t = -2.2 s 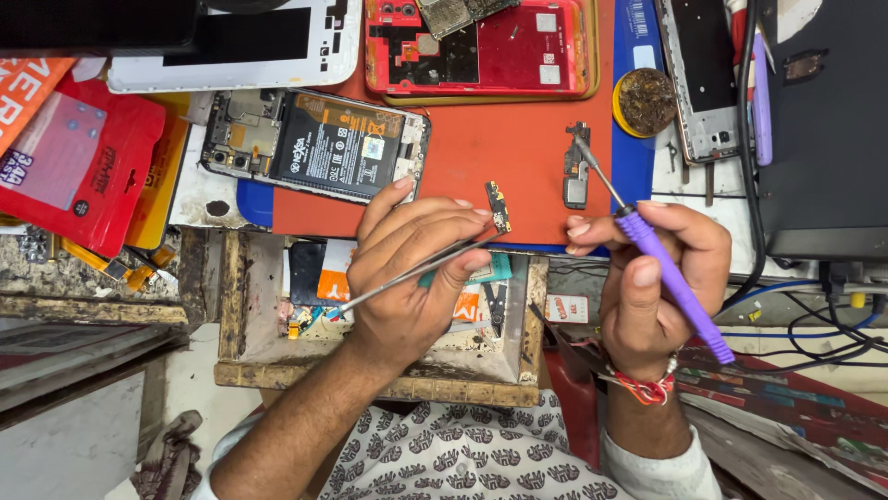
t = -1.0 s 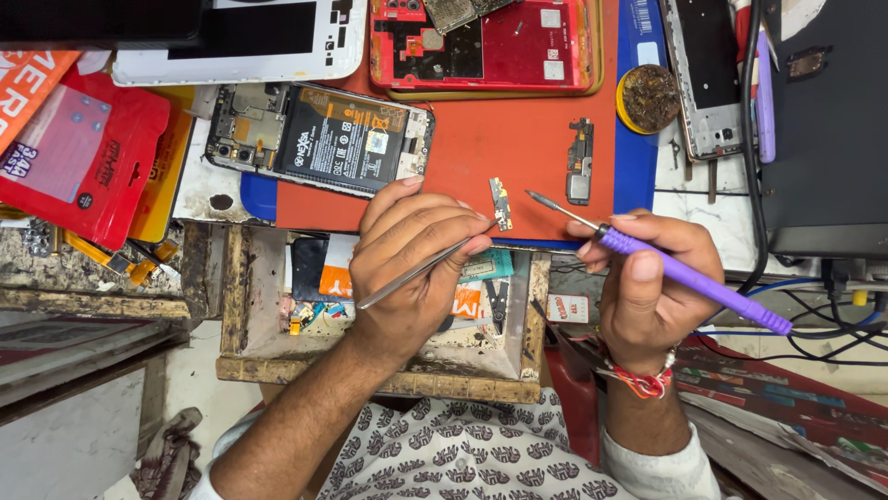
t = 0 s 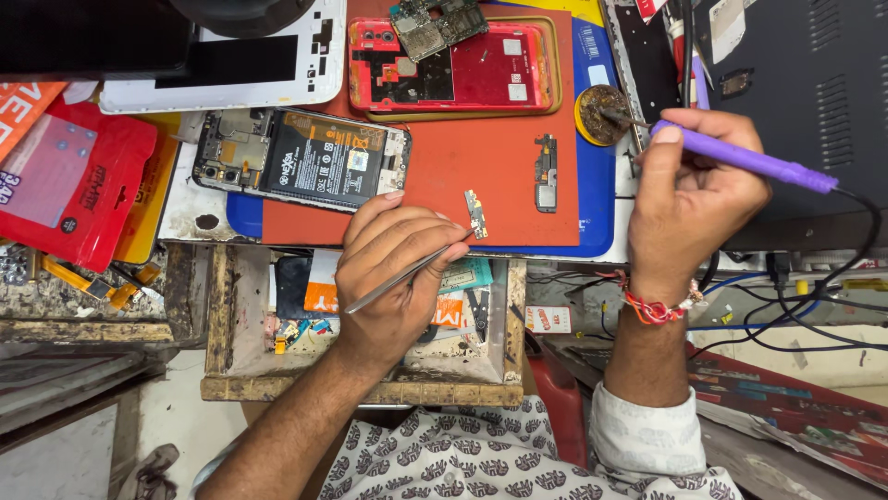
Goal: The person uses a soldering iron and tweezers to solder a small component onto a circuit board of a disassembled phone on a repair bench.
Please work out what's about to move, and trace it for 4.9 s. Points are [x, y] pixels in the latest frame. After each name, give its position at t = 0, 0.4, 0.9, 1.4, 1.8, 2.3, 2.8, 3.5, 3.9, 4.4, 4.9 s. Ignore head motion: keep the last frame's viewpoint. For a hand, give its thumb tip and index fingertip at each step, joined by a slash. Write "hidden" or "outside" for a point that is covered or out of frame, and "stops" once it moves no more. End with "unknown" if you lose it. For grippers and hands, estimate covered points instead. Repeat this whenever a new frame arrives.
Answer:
purple soldering iron: [724, 153] [709, 151] [703, 147] [669, 227] [623, 245] [615, 246] stops
right hand: [669, 121]/[676, 121] [656, 124]/[663, 121] [653, 122]/[656, 122] [628, 213]/[633, 196] [568, 237]/[570, 231] [560, 237]/[565, 229] stops

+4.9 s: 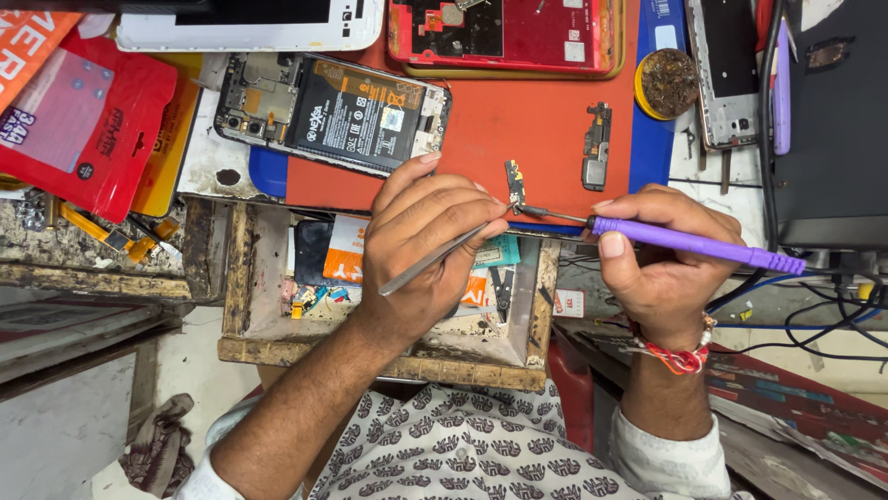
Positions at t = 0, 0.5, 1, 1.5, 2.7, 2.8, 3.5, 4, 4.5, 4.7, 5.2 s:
purple soldering iron: [666, 237] [669, 238] [817, 193] [785, 143] [703, 251] [692, 242] [661, 243] stops
right hand: [602, 223]/[608, 216] [604, 223]/[611, 217] [763, 142]/[782, 133] [722, 115]/[736, 105] [654, 237]/[650, 224] [636, 236]/[632, 226] [604, 226]/[604, 222] stops

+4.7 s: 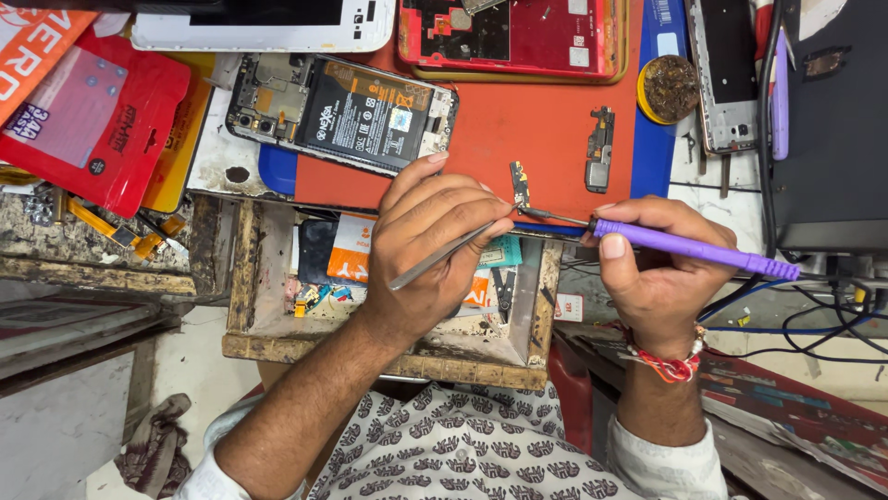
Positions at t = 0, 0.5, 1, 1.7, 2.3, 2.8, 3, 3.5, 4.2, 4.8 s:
purple soldering iron: [666, 242] [667, 243] [669, 243] [670, 243] [670, 242] [833, 171] [794, 152] [794, 144] stops
right hand: [610, 224]/[609, 217] [612, 224]/[611, 217] [612, 224]/[612, 218] [612, 225]/[614, 219] [613, 223]/[613, 217] [776, 121]/[790, 123] [745, 111]/[753, 111] [741, 103]/[747, 104] stops

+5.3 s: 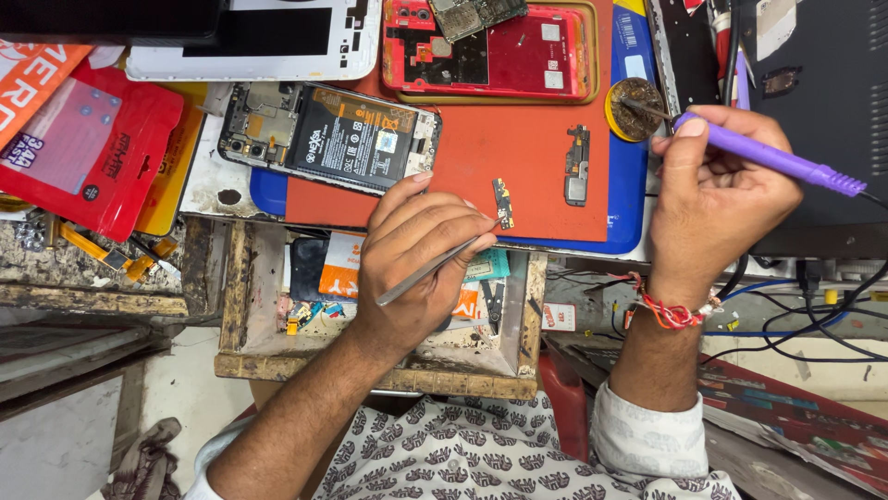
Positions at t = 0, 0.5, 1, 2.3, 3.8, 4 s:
purple soldering iron: [746, 149] [674, 264] [637, 263] stops
right hand: [693, 114]/[700, 117] [638, 240]/[634, 233] [582, 245]/[586, 234] stops

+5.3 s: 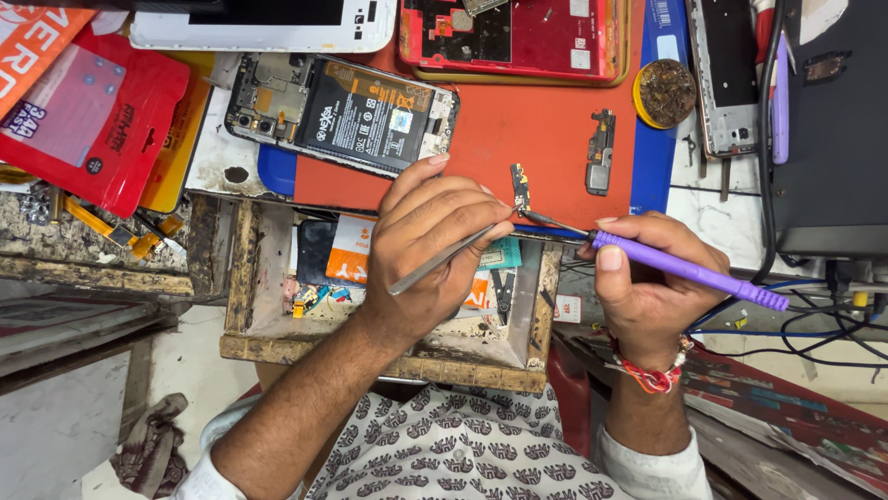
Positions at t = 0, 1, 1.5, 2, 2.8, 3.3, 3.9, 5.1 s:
purple soldering iron: [662, 260] [662, 260] [664, 260] [666, 256] [664, 257] [663, 258] [662, 259] [794, 144]
right hand: [605, 237]/[608, 225] [605, 236]/[606, 229] [606, 236]/[608, 229] [609, 231]/[610, 227] [608, 229]/[608, 229] [607, 231]/[610, 230] [607, 231]/[609, 230] [744, 103]/[746, 106]

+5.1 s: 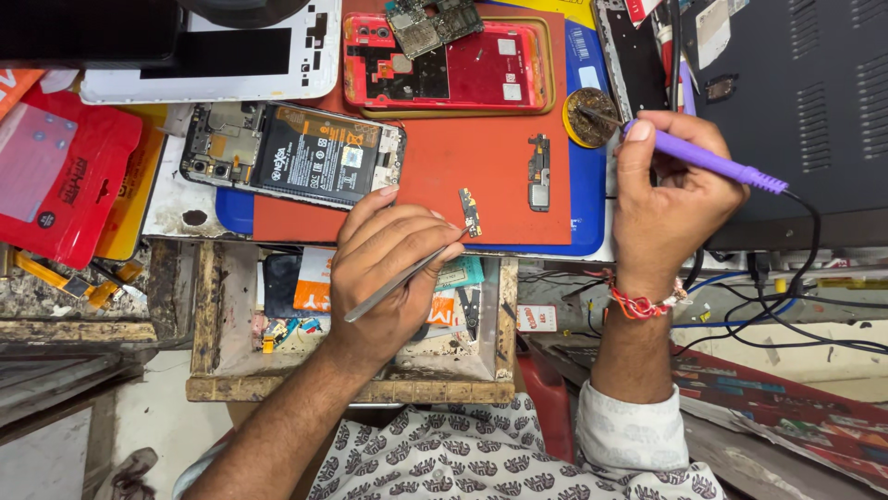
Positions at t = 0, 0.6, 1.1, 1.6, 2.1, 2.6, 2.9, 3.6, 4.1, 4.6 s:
purple soldering iron: [685, 151] [686, 148] [688, 145] [701, 143] [699, 142] [673, 220] [607, 259] [596, 257] [657, 234] [672, 179]
right hand: [641, 120]/[644, 122] [640, 119]/[644, 124] [641, 117]/[645, 121] [652, 116]/[653, 125] [656, 114]/[649, 125] [631, 202]/[624, 197] [558, 248]/[563, 235] [540, 245]/[547, 232] [615, 205]/[619, 197] [628, 149]/[641, 141]

